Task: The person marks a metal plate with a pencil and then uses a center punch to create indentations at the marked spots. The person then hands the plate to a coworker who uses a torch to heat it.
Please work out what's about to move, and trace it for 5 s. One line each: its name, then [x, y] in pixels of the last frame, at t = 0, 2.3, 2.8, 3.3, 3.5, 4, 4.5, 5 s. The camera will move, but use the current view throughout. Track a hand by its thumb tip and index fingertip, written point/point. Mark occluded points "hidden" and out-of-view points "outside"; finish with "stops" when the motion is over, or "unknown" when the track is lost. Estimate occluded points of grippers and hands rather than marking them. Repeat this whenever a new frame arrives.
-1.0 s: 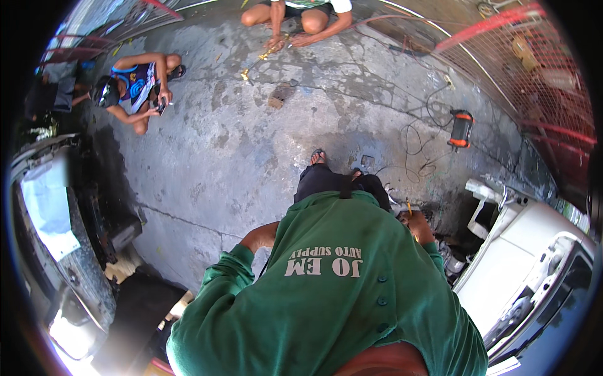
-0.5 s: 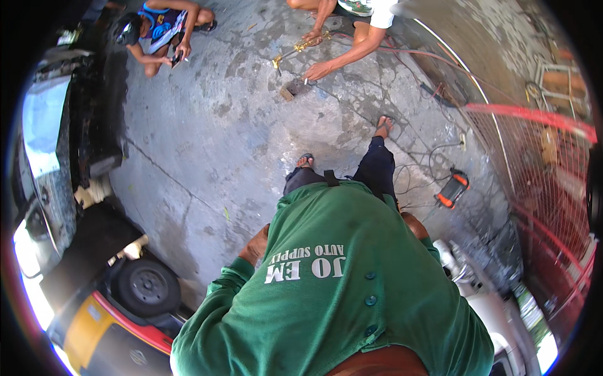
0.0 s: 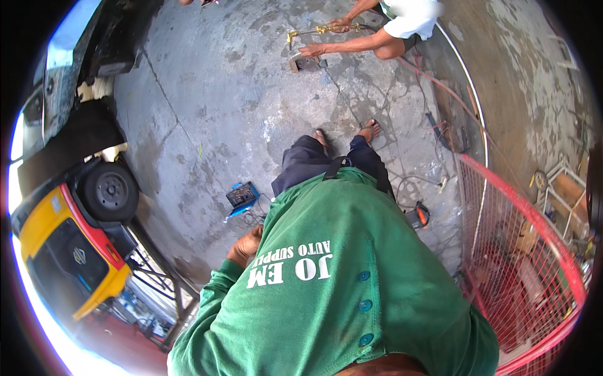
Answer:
yellow pencil: hidden [452, 155] [428, 150] [447, 124] [439, 115] [420, 105] [406, 122] [430, 150]
right hand: [401, 212]/[399, 212] [452, 163]/[453, 163] [429, 159]/[433, 155] [449, 133]/[455, 130] [442, 126]/[446, 121] [426, 107]/[430, 104] [412, 127]/[418, 123] [435, 155]/[440, 152]

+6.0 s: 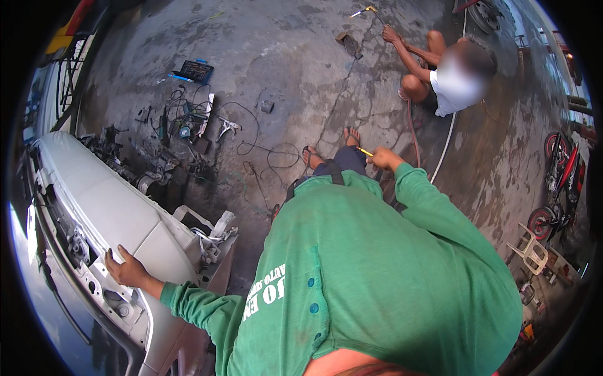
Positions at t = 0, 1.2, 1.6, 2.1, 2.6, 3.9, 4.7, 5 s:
yellow pencil: [366, 152] [337, 153] [371, 145] [361, 145] [363, 128] [404, 157] [403, 161] [401, 162]
left hand: [116, 246]/[109, 250] [120, 237]/[116, 242] [122, 238]/[119, 243] [122, 249]/[118, 250] [119, 278]/[117, 283] [109, 265]/[111, 264] stops
right hand: [367, 161]/[372, 163] [343, 164]/[346, 162] [379, 155]/[381, 155] [371, 150]/[372, 150] [376, 138]/[374, 137] [411, 166]/[412, 163] stops

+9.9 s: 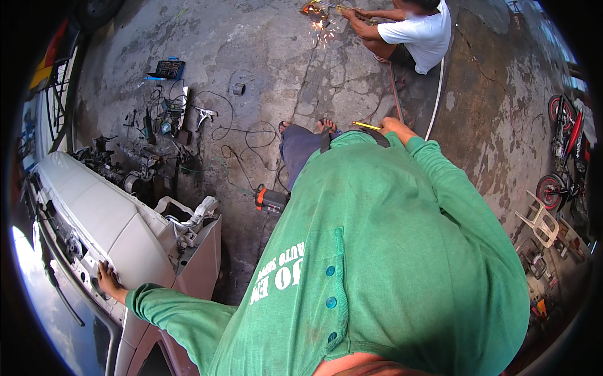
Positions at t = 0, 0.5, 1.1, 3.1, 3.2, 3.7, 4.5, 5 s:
yellow pencil: [367, 125] [366, 126] [367, 126] [315, 134] [314, 132] [260, 52] [290, 69] [304, 70]
left hand: [97, 261]/[100, 260] [97, 260]/[100, 260] [97, 260]/[100, 259] [288, 158]/[287, 166] [285, 153]/[283, 160] [286, 115]/[274, 106] [284, 101]/[270, 96] [281, 100]/[269, 95]
right hand: [378, 132]/[379, 129] [378, 132]/[378, 128] [379, 132]/[378, 129] [331, 133]/[336, 135] [327, 129]/[333, 131] [274, 59]/[278, 60] [295, 74]/[298, 71] [304, 74]/[306, 70]

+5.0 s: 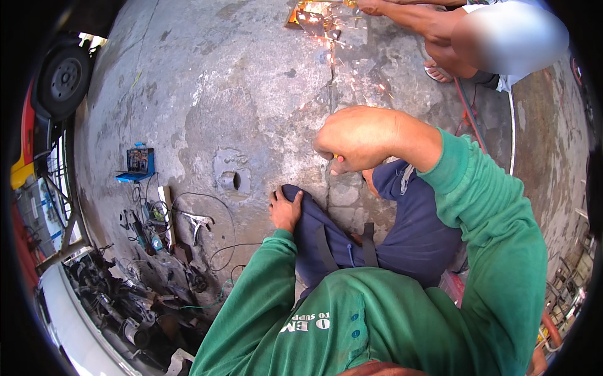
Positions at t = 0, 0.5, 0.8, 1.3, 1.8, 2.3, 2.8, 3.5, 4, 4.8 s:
yellow pencil: [337, 157] [344, 168] [350, 170] [352, 173] [349, 174] [347, 171] [347, 171] [346, 173] [343, 170] [399, 66]
right hand: [341, 170]/[342, 154] [344, 181]/[349, 162] [350, 183]/[355, 165] [351, 186]/[355, 169] [347, 192]/[353, 169] [340, 190]/[351, 168] [342, 190]/[354, 169] [341, 193]/[357, 170] [336, 192]/[349, 171] [391, 86]/[392, 69]

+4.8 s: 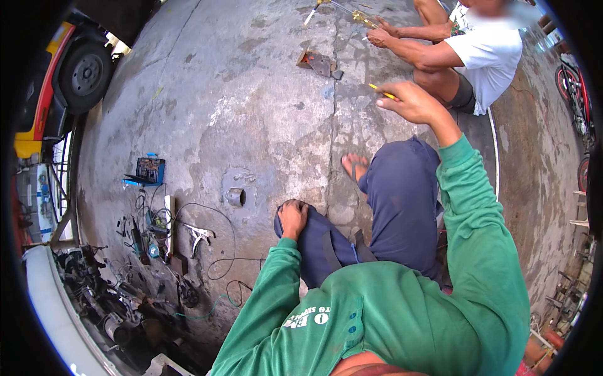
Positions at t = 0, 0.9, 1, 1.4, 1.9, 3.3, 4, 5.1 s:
yellow pencil: [383, 91] [332, 77] [330, 76] [324, 74] [324, 69] [262, 188] [267, 187] [261, 188]
rusty metal plate with holes: [320, 64] [320, 64] [320, 64] [320, 64] [316, 61] [256, 200] stops
left hand: [306, 206]/[301, 205] [283, 233]/[272, 230] [282, 236]/[271, 233] [280, 242]/[269, 242] [281, 248]/[270, 246] [317, 229]/[311, 229] [311, 224]/[309, 224] [288, 207]/[288, 209]
right hand: [377, 105]/[378, 94] [344, 82]/[342, 80] [342, 80]/[340, 79] [334, 75]/[337, 74] [335, 69]/[341, 71] [271, 184]/[276, 182] [276, 181]/[277, 180] [271, 181]/[270, 178]

